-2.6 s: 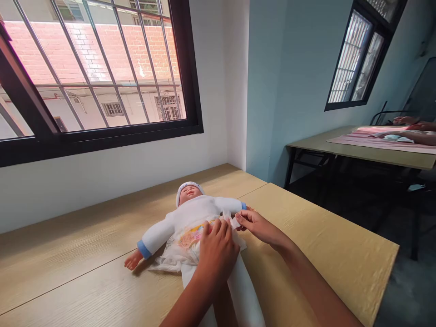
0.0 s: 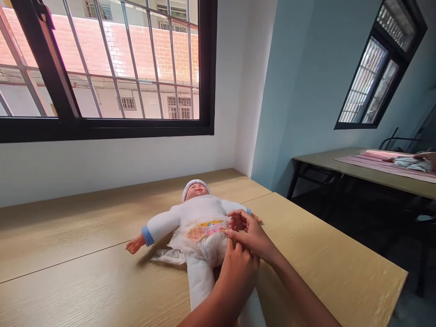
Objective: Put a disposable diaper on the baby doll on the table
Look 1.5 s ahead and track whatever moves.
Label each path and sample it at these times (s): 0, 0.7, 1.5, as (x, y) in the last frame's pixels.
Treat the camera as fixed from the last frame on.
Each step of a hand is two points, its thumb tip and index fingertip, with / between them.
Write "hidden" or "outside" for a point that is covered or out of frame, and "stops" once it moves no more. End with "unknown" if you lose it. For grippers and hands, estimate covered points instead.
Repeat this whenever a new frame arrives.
right hand: (226, 228)/(228, 217) (237, 214)/(239, 217) (250, 210)/(245, 218)

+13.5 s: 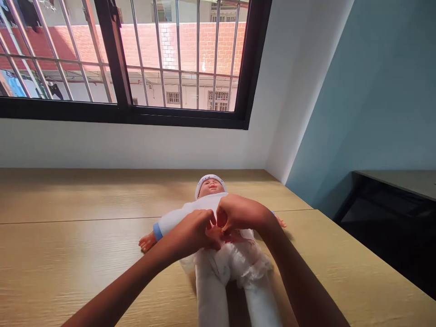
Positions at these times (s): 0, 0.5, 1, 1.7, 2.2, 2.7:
left hand: (222, 245)/(218, 236) (224, 237)/(211, 238) (223, 240)/(209, 236) (225, 233)/(207, 238) (223, 232)/(205, 236) (219, 235)/(205, 237)
right hand: (223, 238)/(225, 233) (218, 236)/(225, 232) (214, 232)/(229, 234) (233, 241)/(240, 225) (228, 232)/(237, 226) (230, 234)/(231, 226)

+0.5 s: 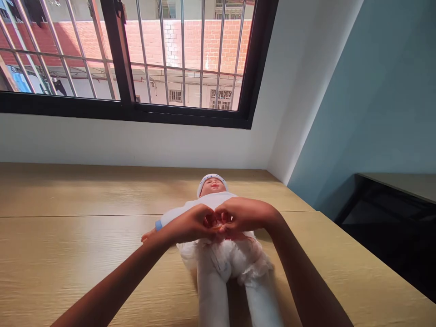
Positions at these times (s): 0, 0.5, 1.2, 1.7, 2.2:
right hand: (219, 234)/(226, 231) (215, 230)/(230, 232) (234, 239)/(241, 223) (229, 230)/(238, 224) (231, 233)/(232, 225)

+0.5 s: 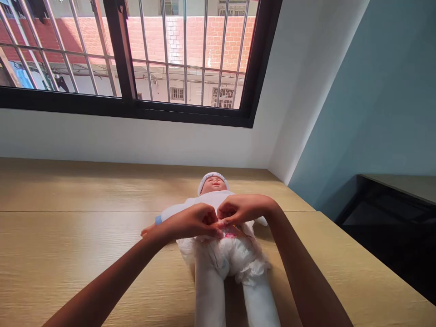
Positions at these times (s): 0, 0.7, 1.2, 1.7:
right hand: (215, 229)/(229, 231) (233, 238)/(241, 223) (228, 229)/(237, 224) (230, 232)/(232, 224)

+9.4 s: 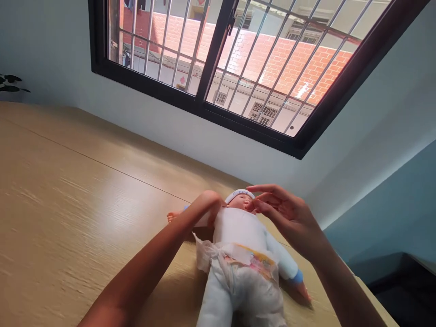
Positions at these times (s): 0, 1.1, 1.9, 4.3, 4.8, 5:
left hand: (231, 211)/(229, 209) (324, 231)/(314, 247) (335, 226)/(327, 231) (334, 224)/(316, 242) (378, 238)/(356, 257) unknown
right hand: (250, 203)/(244, 195) (332, 218)/(316, 206) (378, 251)/(376, 259) unknown

